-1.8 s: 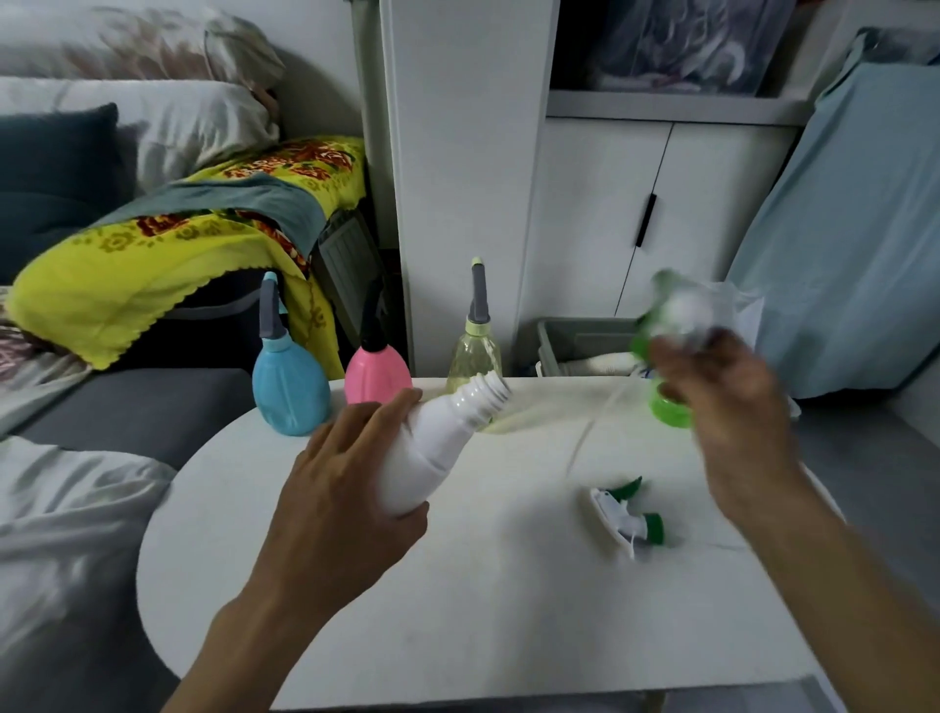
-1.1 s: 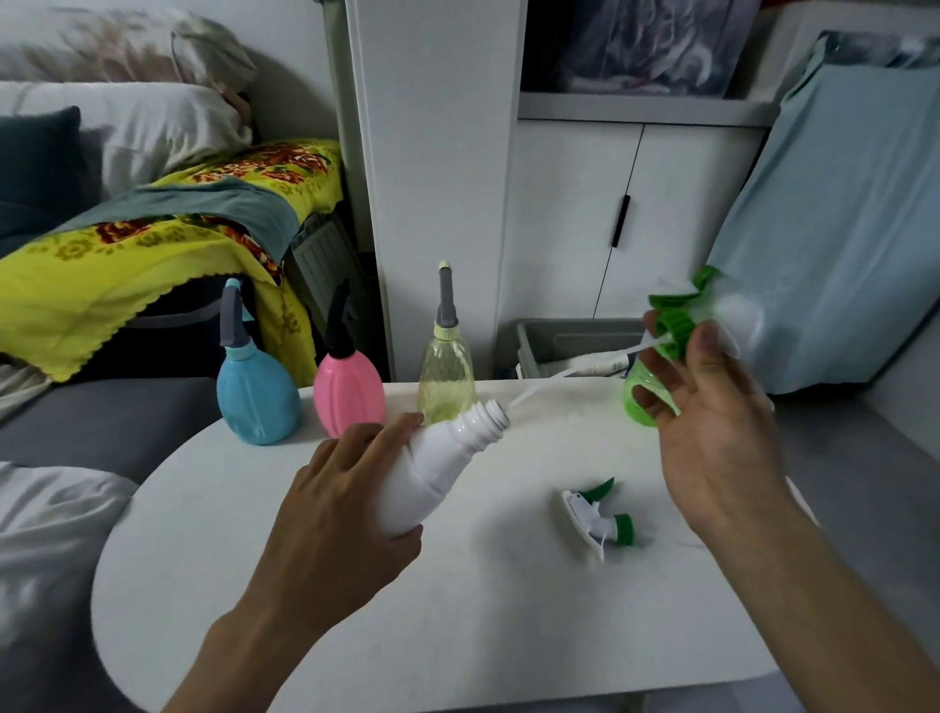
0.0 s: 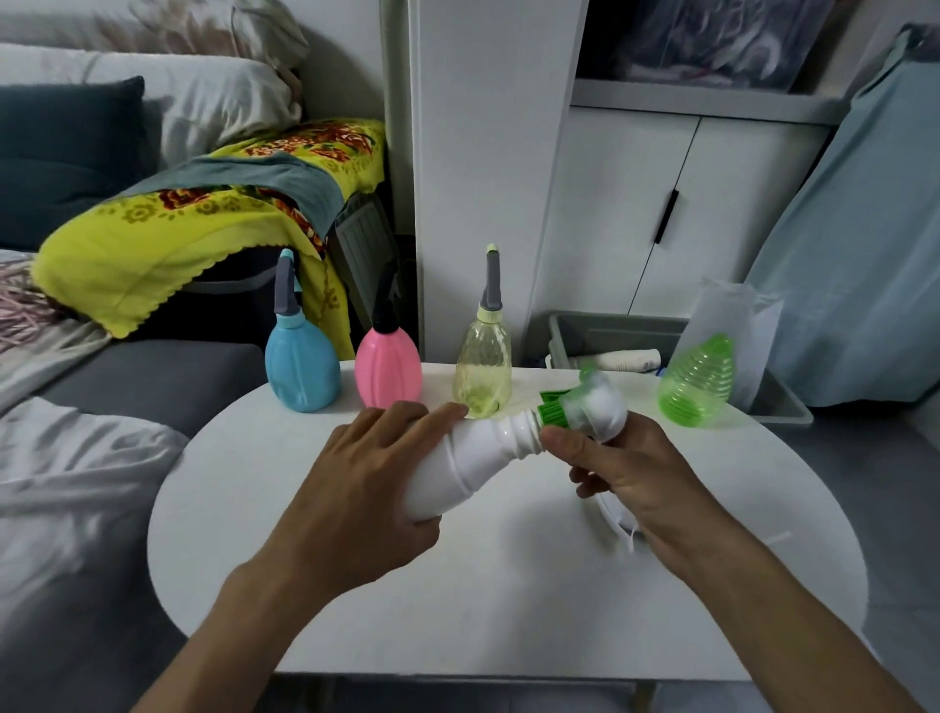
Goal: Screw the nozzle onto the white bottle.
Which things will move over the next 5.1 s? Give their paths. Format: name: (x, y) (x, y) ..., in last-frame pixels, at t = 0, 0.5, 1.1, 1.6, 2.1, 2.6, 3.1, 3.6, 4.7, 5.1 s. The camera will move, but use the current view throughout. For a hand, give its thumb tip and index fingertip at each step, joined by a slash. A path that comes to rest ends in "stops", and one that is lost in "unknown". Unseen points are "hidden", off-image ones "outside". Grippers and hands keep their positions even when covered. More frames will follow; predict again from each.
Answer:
white plastic bottle: (455, 466) (435, 483) (428, 497) (441, 494) (450, 504) (450, 508) (465, 484) (526, 507) (583, 518) (626, 467)
translucent spray nozzle with green tip and trigger: (587, 407) (577, 453) (570, 474) (579, 481) (590, 496) (593, 511) (607, 389) (617, 343) (696, 361) (706, 365)
left hand: (436, 523)/(456, 412) (414, 544)/(449, 428) (408, 553)/(456, 442) (406, 548)/(456, 444) (410, 550)/(466, 448) (412, 550)/(469, 451) (464, 569)/(483, 430) (547, 590)/(543, 463) (587, 605)/(587, 500) (617, 594)/(571, 451)
right hand: (550, 437)/(544, 418) (544, 482)/(546, 437) (535, 503)/(540, 472) (534, 505)/(539, 449) (541, 505)/(539, 455) (542, 498)/(542, 453) (641, 379)/(586, 376) (612, 392)/(556, 377) (597, 406)/(633, 439) (595, 397)/(634, 421)

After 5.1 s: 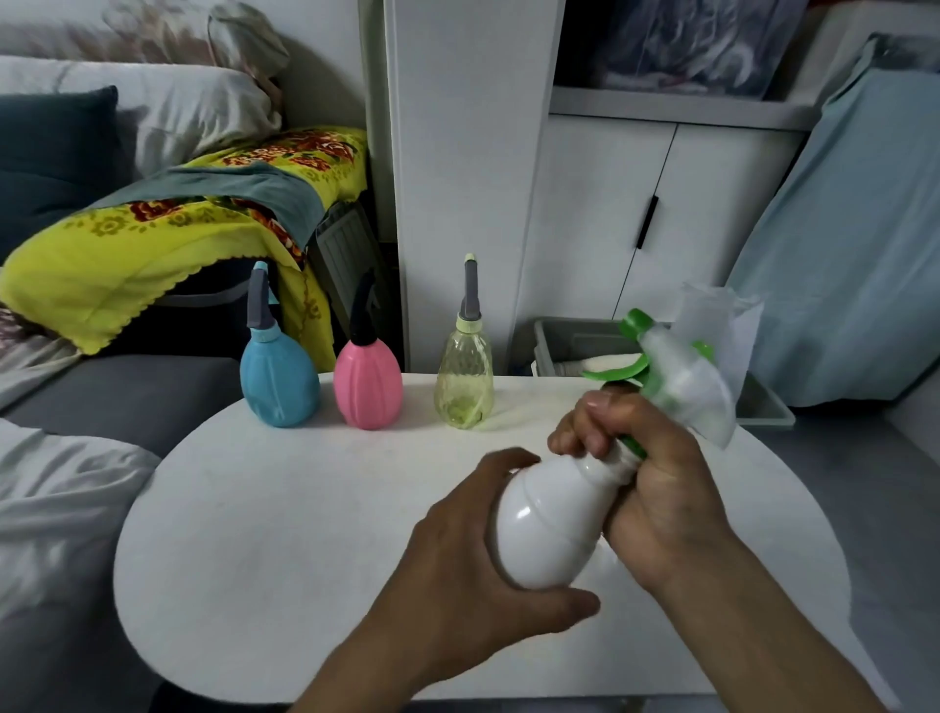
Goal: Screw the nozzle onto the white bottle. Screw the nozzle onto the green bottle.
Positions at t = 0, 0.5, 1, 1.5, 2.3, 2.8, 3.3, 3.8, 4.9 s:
white plastic bottle: (555, 517) (534, 540) (512, 477) (576, 368) (554, 377) (565, 383) stops
translucent spray nozzle with green tip and trigger: (676, 379) (633, 381) (550, 306) (621, 250) (577, 295) stops
green ribbed bottle: (678, 385) (678, 385) (678, 385) (678, 385) (678, 385) (678, 385) (689, 385) (529, 457) (522, 487)
white spray nozzle with dark green trigger: (605, 518) (605, 518) (605, 518) (605, 518) (605, 518) (605, 518) (605, 518) (605, 518) (805, 336)
left hand: (594, 614)/(546, 466) (574, 613)/(546, 499) (551, 545)/(502, 446) (499, 482)/(468, 418) (506, 486)/(492, 431) (506, 489)/(496, 438) (519, 493)/(514, 444) (552, 537)/(501, 398) (527, 573)/(497, 428)
right hand: (567, 412)/(607, 436) (553, 417)/(582, 445) (506, 450)/(500, 406) (579, 337)/(597, 320) (545, 365)/(573, 350) (677, 330)/(695, 338) (658, 365)/(705, 357) (537, 460)/(537, 385) (784, 354)/(746, 334)

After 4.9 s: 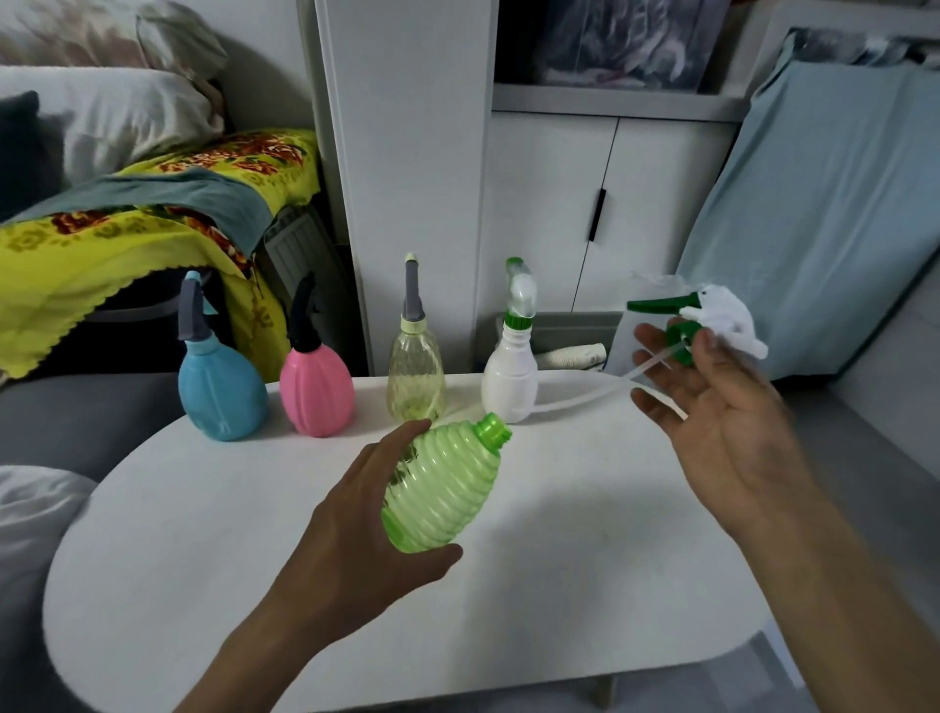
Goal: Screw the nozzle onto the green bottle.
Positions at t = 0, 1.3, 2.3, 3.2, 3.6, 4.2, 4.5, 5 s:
green ribbed bottle: (442, 484) (401, 493) (365, 530) (381, 525) stops
white spray nozzle with dark green trigger: (711, 319) (516, 462) (500, 502) (507, 503) stops
left hand: (464, 568)/(432, 427) (405, 568)/(419, 429) (373, 596)/(411, 458) (382, 589)/(419, 450) stops
right hand: (696, 337)/(666, 320) (504, 486)/(517, 437) (465, 536)/(467, 491) (468, 517)/(469, 472) (469, 508)/(470, 466) (463, 527)/(467, 456) (466, 510)/(465, 454) (462, 529)/(464, 457)

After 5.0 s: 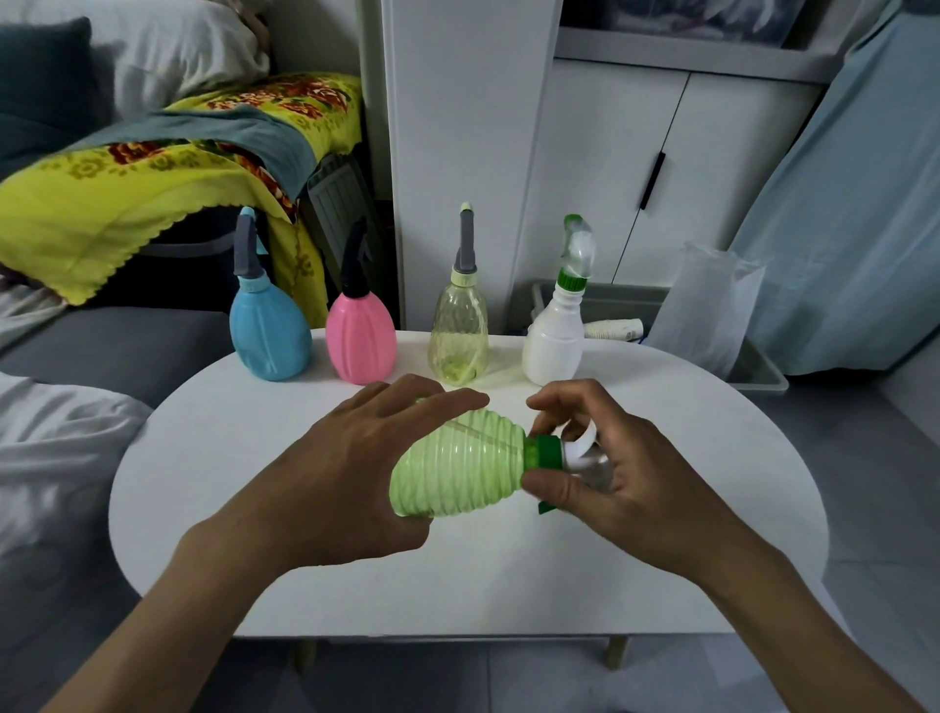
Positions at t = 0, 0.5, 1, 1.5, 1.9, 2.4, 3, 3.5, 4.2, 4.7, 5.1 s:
green ribbed bottle: (458, 463) (457, 461) (459, 462) (498, 435) (541, 467) (544, 465) (557, 499) (569, 500) (569, 513) (538, 420) (705, 306)
white spray nozzle with dark green trigger: (577, 456) (576, 454) (578, 448) (587, 360) (623, 338) (626, 335) (654, 370) (689, 358) (647, 359) (580, 281) (763, 204)
left hand: (436, 531)/(482, 398) (434, 533)/(482, 399) (439, 530)/(480, 395) (518, 517)/(485, 376) (576, 563)/(554, 428) (580, 557)/(544, 427) (589, 583)/(560, 478) (594, 577)/(578, 451) (581, 595)/(561, 466) (554, 488)/(523, 378) (501, 434)/(486, 397)
right hand: (523, 476)/(529, 406) (522, 481)/(530, 409) (525, 480)/(538, 403) (575, 390)/(545, 380) (610, 366)/(560, 352) (599, 361)/(573, 367) (584, 384)/(619, 427) (612, 379)/(651, 428) (574, 392)/(595, 432) (527, 467)/(546, 380) (667, 314)/(720, 291)

